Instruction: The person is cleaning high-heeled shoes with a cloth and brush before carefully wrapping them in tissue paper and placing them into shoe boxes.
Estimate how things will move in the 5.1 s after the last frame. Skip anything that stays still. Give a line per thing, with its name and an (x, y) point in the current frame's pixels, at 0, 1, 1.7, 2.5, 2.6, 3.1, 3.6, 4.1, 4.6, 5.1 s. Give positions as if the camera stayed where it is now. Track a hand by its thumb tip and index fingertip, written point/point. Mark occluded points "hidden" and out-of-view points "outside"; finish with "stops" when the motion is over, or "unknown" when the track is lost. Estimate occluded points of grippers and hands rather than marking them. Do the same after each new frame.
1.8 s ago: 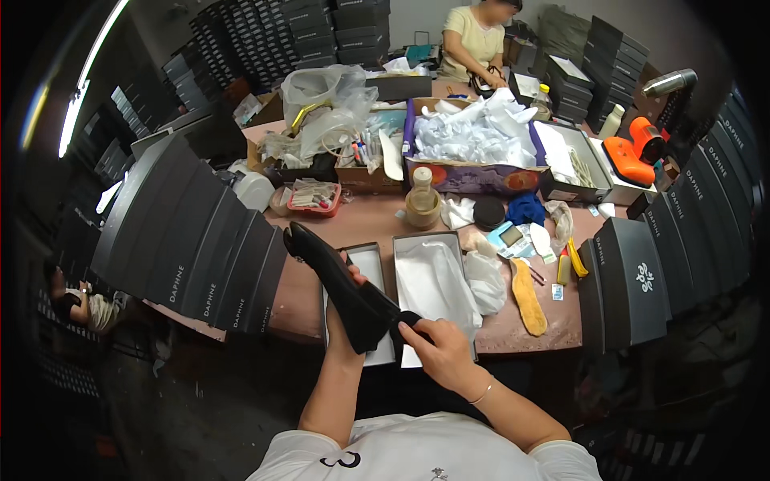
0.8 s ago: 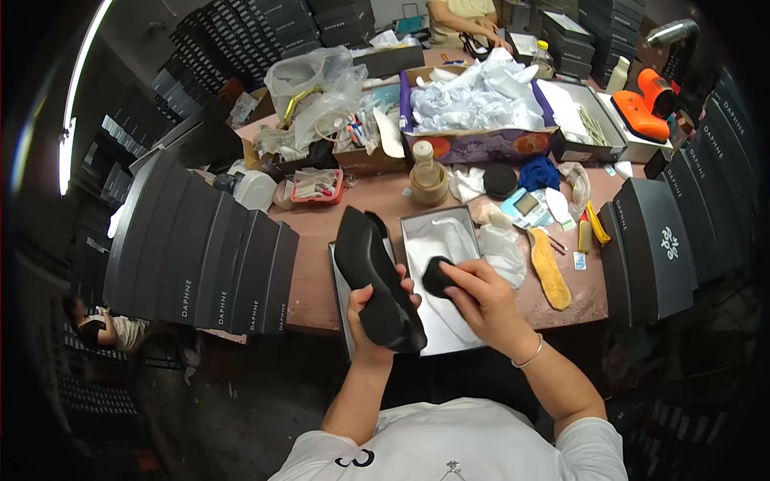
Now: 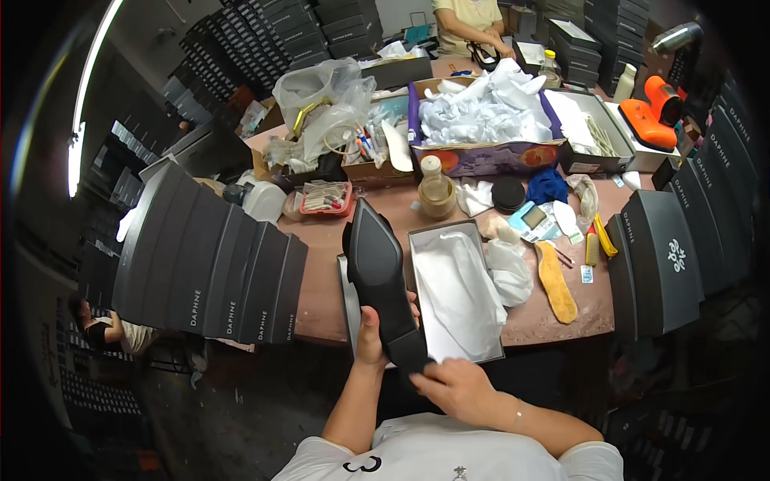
black jeweled shoe: (384, 289) (444, 320) (452, 307) (446, 296) stops
black jeweled shoe: hidden (373, 303) (373, 303) (375, 306) (381, 305) (382, 308) (352, 319) (400, 337) (383, 303) (363, 322)
black cloth: (421, 375) (499, 218) (460, 246) (511, 296) (505, 307) (483, 330) (432, 399) (424, 301) (553, 247) (553, 247)
left hand: (359, 310)/(411, 296) (434, 360)/(460, 337) (451, 343)/(468, 318) (375, 319)/(379, 321) (383, 314)/(385, 316) (378, 324)/(379, 308) (360, 323)/(380, 308) (412, 343)/(430, 340) (373, 334)/(360, 307) (352, 361)/(374, 334)
right hand: (425, 384)/(416, 368) (504, 224)/(504, 215) (457, 265)/(460, 260) (503, 300)/(506, 294) (495, 311)/(498, 304) (470, 335)/(470, 322) (436, 392)/(429, 380) (452, 320)/(441, 307) (444, 339)/(449, 300) (402, 348)/(392, 317)

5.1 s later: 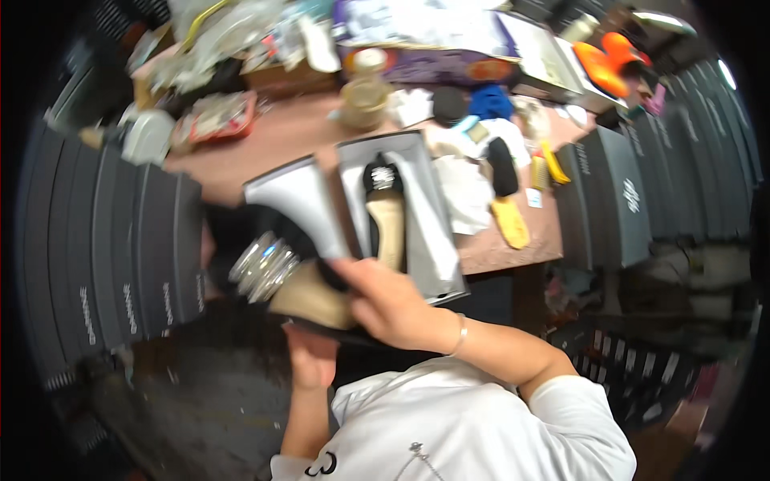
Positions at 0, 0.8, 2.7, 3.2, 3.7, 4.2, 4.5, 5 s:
black jeweled shoe: (385, 216) (385, 216) (385, 216) (385, 216) (385, 216) (360, 267) (319, 389) (279, 297)
black jeweled shoe: (295, 274) (308, 265) (254, 333) (283, 353) (284, 231) (276, 240) stops
yellow brush: (538, 171) (543, 171) (297, 304) (322, 362) (398, 226) (418, 283) (372, 366) (357, 314)
left hand: (292, 331)/(306, 285) (319, 248)/(350, 235) (249, 296)/(253, 280) (254, 303)/(258, 283) (277, 255)/(313, 245) (345, 302)/(396, 305) (354, 305)/(388, 297) (279, 283)/(297, 267)
right hand: (354, 302)/(337, 263) (538, 182)/(541, 177) (330, 346)/(323, 339) (336, 363)/(317, 353) (391, 267)/(409, 205) (416, 301)/(415, 250) (388, 343)/(355, 336) (391, 328)/(367, 300)

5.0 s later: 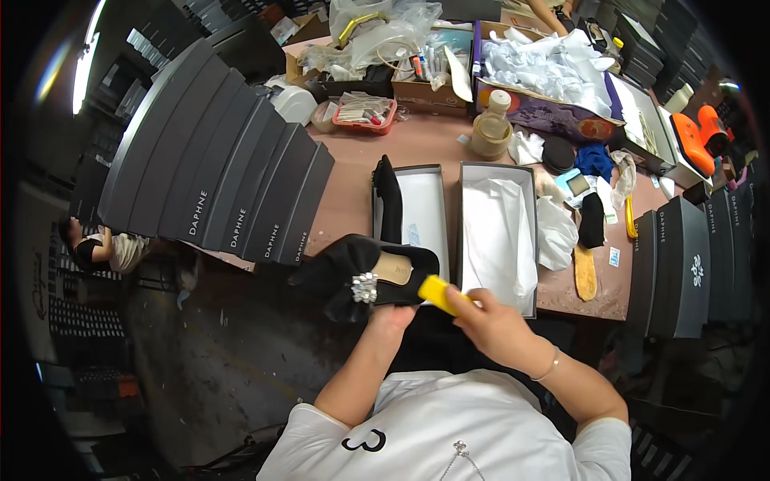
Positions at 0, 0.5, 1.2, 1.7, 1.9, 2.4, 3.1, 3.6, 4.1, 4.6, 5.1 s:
black jeweled shoe: (371, 274) (374, 322) (327, 348) (286, 348) (273, 346) (308, 354) (264, 296) (482, 251) (486, 236) stops
black jeweled shoe: (387, 207) (387, 207) (387, 207) (387, 207) (387, 207) (387, 207) (387, 207) (387, 207) (385, 225) (415, 211) (410, 213)
yellow brush: (440, 295) (393, 293) (372, 314) (329, 329) (313, 290) (328, 317) (422, 314) (547, 174) stops
left hand: (375, 263)/(395, 255) (334, 277)/(350, 267) (314, 284)/(326, 269) (270, 283)/(292, 268) (263, 283)/(284, 265) (280, 284)/(293, 266) (275, 263)/(287, 249) (495, 288)/(511, 310) (388, 256)/(374, 242) (408, 240)/(401, 223) (408, 243)/(406, 231)
right hand: (461, 322)/(451, 288) (394, 315)/(384, 284) (393, 333)/(378, 307) (351, 336)/(333, 310) (328, 306)/(320, 280) (345, 342)/(330, 313) (451, 339)/(437, 302) (502, 272)/(508, 220) (544, 209)/(541, 184) (571, 141)/(567, 127) (517, 55)/(521, 52)

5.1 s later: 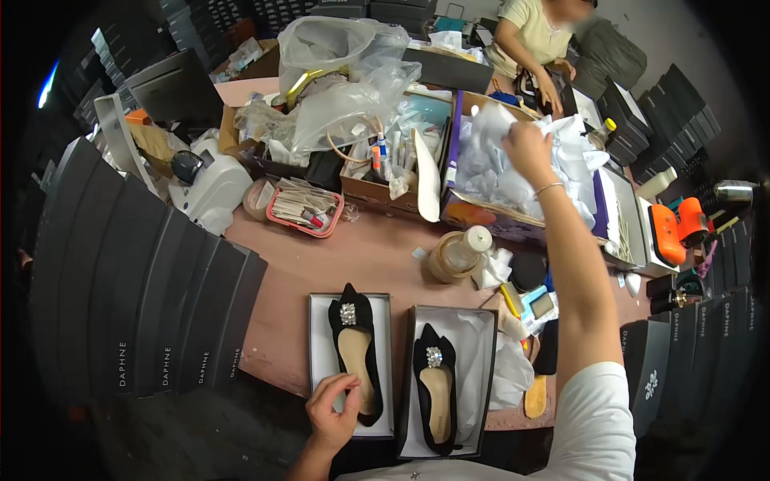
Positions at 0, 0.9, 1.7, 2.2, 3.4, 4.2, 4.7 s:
white tissue paper sheet: (496, 124) (406, 442) (441, 409) (432, 432) (421, 436) (421, 421) (412, 421)
crumpled translucent tissue sheet: (496, 124) (401, 440) (454, 391) (487, 403) (569, 353) stops
left hand: (354, 388)/(352, 377) (387, 408)/(393, 399) (379, 407)/(388, 396) (397, 409)/(392, 405) (327, 425)/(325, 418) (308, 411)/(304, 403) (271, 387)/(298, 397)
right hand: (501, 142)/(506, 138) (454, 446)/(452, 429) (491, 398)/(493, 402) (488, 411)/(483, 410) (516, 405)/(516, 397) (538, 392)/(536, 392) (537, 404)/(527, 393)

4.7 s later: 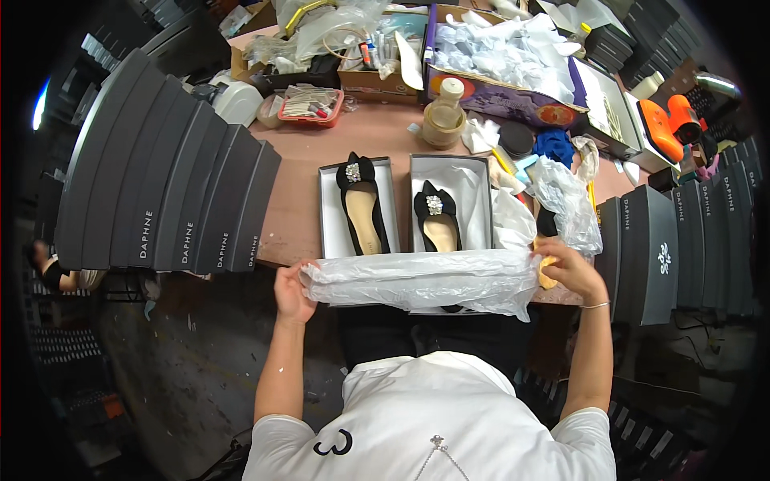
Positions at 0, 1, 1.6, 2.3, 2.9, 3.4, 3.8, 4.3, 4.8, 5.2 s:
black jeweled shoe: (362, 209) (362, 209) (362, 209) (362, 209) (362, 209) (362, 209) (362, 209) (343, 244) (386, 288) (423, 353)
white tissue paper sheet: (421, 280) (429, 259) (425, 258) (424, 259) (447, 282) (460, 291) (439, 293) (518, 244) (456, 229) (422, 298)
left hand: (287, 259)/(311, 267) (424, 252)/(428, 246) (361, 213)/(362, 208) (346, 252)/(292, 232) (391, 271)/(409, 255) (403, 293)/(411, 273) (393, 263)/(396, 235) (345, 243)/(379, 227) (394, 293)/(423, 288) (408, 311)/(421, 300)
right hand: (547, 272)/(535, 258) (442, 256)/(453, 249) (469, 255)/(477, 253) (481, 251)/(479, 247) (502, 259)/(496, 250) (533, 316)/(535, 301) (443, 289)/(445, 272) (534, 260)/(533, 252) (462, 237)/(465, 230) (448, 333)/(434, 306)

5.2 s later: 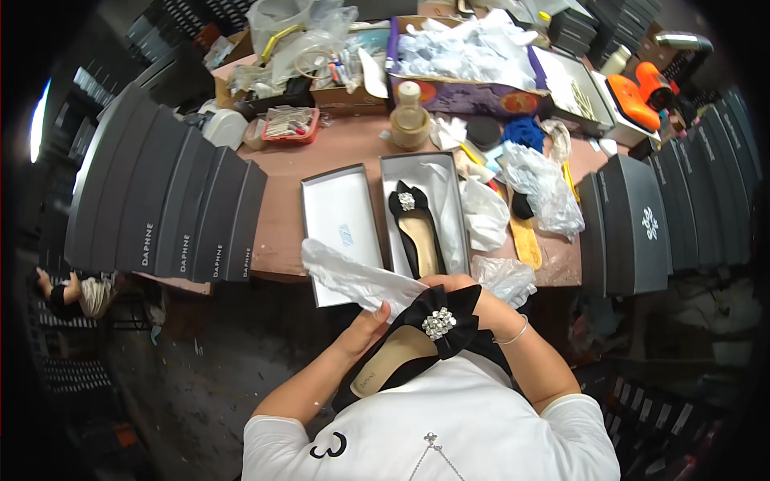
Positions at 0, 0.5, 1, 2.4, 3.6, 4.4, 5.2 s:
black jeweled shoe: (407, 343) (416, 344) (418, 325) (416, 341) (400, 317) (404, 306) (384, 302)
white tissue paper sheet: (397, 286) (400, 287) (400, 303) (405, 284) (431, 293) (402, 252) (367, 249)
left hand: (387, 302)/(403, 294) (412, 344)/(424, 296) (422, 325)/(427, 274) (428, 323)/(436, 281) (398, 304)/(399, 260) (380, 258)/(386, 231) (371, 268)/(356, 236)
right hand: (426, 319)/(410, 294) (460, 308)/(448, 295) (481, 284)/(466, 279) (439, 280)/(432, 267) (459, 279)/(462, 272) (394, 274)/(401, 268) (393, 264)/(390, 242)

